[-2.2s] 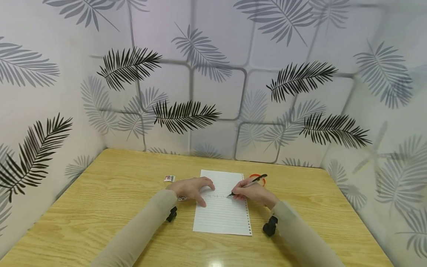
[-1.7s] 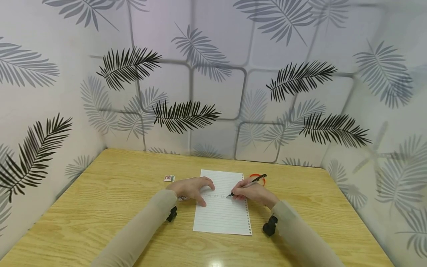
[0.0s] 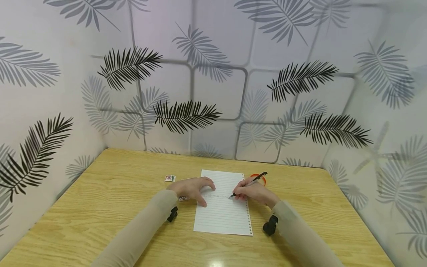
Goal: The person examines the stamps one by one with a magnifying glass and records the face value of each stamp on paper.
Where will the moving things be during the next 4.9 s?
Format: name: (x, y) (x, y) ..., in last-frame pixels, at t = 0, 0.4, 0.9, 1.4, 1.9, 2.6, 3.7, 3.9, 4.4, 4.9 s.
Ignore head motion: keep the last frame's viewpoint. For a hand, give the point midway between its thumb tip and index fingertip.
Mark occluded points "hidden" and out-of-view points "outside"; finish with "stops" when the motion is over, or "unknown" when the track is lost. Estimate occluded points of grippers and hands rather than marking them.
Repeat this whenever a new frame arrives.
black and clear pen: (248, 185) (249, 184) (250, 183) (253, 185) (254, 190) (258, 193) (273, 194) (276, 196) stops
right hand: (233, 188) (234, 187) (234, 183) (236, 182) (241, 176) (248, 176) (263, 179) (266, 179) (268, 181) (269, 183)

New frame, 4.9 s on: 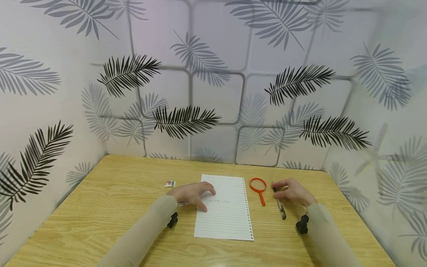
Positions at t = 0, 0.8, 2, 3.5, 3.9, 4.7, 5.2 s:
orange magnifying glass: (259, 188) (259, 188) (257, 186) (238, 182) (229, 184) (210, 183) (198, 182)
left hand: (213, 197) (213, 197) (213, 196) (196, 181) (183, 179) (175, 179) (175, 180)
right hand: (269, 186) (266, 183) (255, 192) (241, 188) (233, 189) (216, 188) (206, 186)

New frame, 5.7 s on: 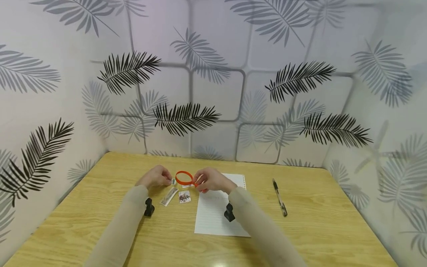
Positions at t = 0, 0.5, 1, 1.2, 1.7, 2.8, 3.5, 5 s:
orange magnifying glass: (187, 179) (180, 177) (177, 179) (177, 180) (177, 182) (179, 182) (182, 180) (212, 178)
left hand: (176, 178) (175, 179) (173, 178) (171, 178) (172, 177) (174, 178) (176, 175) (195, 170)
right hand: (198, 182) (192, 180) (191, 181) (190, 181) (191, 182) (193, 184) (194, 183) (217, 184)

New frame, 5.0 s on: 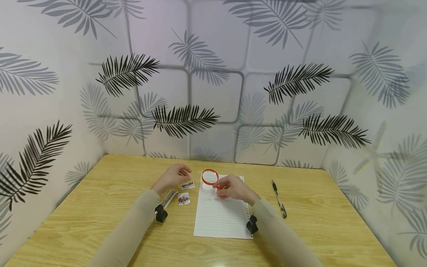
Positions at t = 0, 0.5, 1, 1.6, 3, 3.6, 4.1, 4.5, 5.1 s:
orange magnifying glass: (211, 179) (218, 179) (229, 181) (246, 184) (259, 186) stops
left hand: (194, 172) (202, 176) (209, 183) (212, 190) (211, 195) stops
right hand: (216, 186) (219, 186) (229, 187) (244, 187) (255, 190) (259, 185) (267, 183) (268, 186) (267, 187)

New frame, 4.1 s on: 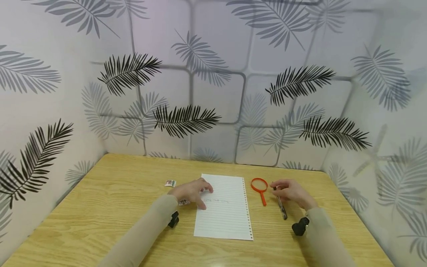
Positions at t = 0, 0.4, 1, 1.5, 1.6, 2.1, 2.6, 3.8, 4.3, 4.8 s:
black and clear pen: (280, 201) (279, 201) (280, 202) (279, 199) (279, 199) (275, 198) (269, 197) (260, 185) (260, 185) (254, 188)
right hand: (268, 184) (268, 187) (267, 188) (268, 186) (269, 186) (266, 183) (262, 183) (247, 183) (243, 182) (236, 188)

